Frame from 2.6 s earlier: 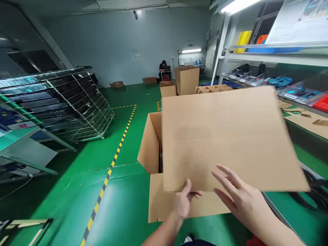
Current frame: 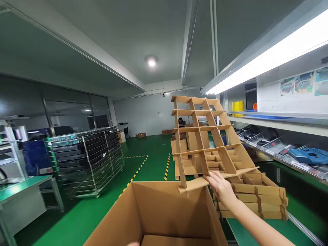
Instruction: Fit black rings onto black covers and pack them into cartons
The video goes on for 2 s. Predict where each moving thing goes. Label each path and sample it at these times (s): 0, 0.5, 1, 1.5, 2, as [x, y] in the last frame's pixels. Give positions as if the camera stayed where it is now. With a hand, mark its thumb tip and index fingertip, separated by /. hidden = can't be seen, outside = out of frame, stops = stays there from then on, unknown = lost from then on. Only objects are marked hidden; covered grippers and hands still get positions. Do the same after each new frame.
cardboard divider grid: [205, 143] [90, 203] outside outside outside
right hand: [211, 182]/[202, 177] outside outside outside outside

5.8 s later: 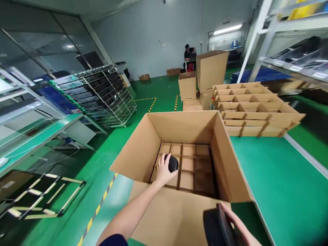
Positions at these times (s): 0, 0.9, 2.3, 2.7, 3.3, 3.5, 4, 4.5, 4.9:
black cover with ring: [172, 163] [165, 140] hidden hidden hidden hidden [176, 152] stops
black cover with ring: hidden [176, 148] hidden hidden hidden [186, 150] stops
left hand: [176, 172]/[171, 155] [170, 150]/[169, 144] unknown

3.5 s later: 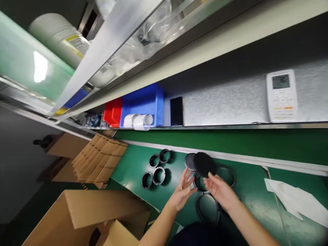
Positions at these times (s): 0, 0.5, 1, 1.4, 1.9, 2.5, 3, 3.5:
round black cover: [204, 164] [170, 206] [167, 219] [174, 221] [184, 228] [185, 210] [188, 209] [126, 245]
black plastic ring: [208, 207] [208, 207] [208, 207] [208, 207] [208, 207] [190, 215] [193, 213] [138, 242]
left hand: [189, 190]/[187, 171] [154, 192]/[176, 187] [155, 195]/[178, 201] [162, 194]/[184, 205] [178, 203]/[195, 220] [177, 203]/[181, 209] [195, 232]/[191, 202] outside/[126, 233]
right hand: [207, 174]/[210, 177] [178, 200]/[173, 193] [172, 207]/[170, 206] [183, 207]/[177, 205] outside/[183, 208] [184, 218]/[186, 198] [185, 181]/[188, 168] unknown

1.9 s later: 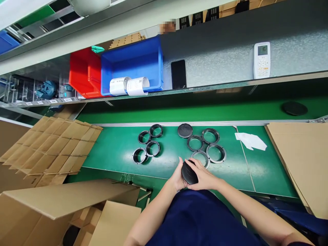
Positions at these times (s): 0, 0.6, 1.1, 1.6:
round black cover: [189, 173] [185, 164] [187, 163] [135, 205]
black plastic ring: [200, 160] [187, 169] [189, 168] [145, 202]
left hand: [180, 158]/[196, 167] [177, 161]/[180, 167] [195, 177]/[188, 159] [151, 208]/[132, 197]
right hand: [190, 189]/[186, 161] [183, 172]/[185, 156] [181, 145]/[182, 135] unknown

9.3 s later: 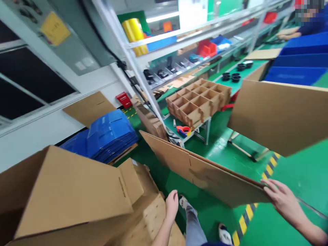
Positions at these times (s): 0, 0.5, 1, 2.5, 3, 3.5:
folding cardboard carton: [205, 174] [246, 198] [241, 206] [245, 195] [232, 185] [238, 174]
left hand: [179, 193]/[181, 192] [232, 176]/[230, 176] [213, 193]/[211, 190] [219, 184]/[211, 171] [221, 187]/[216, 180] [222, 185]/[220, 178]
right hand: [269, 199]/[262, 194] outside outside [260, 203]/[254, 185] [228, 198]/[219, 190] [231, 137]/[231, 138]

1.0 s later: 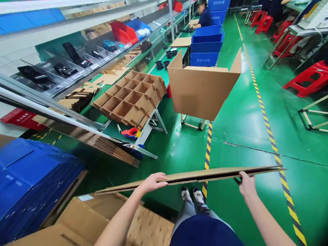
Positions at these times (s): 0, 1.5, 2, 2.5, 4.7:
folding cardboard carton: [190, 178] [193, 166] [186, 162] [185, 153] [173, 176]
red and blue tape dispenser: [131, 133] [131, 133] [131, 133] [131, 133] [168, 191]
left hand: [167, 185]/[167, 181] [175, 169]/[166, 162] [179, 170]/[174, 167] [178, 168]/[176, 163] [176, 192]/[176, 187]
right hand: [235, 172]/[240, 169] [204, 164]/[196, 155] [187, 173]/[179, 172] [171, 126]/[173, 126] [167, 196]/[170, 189]

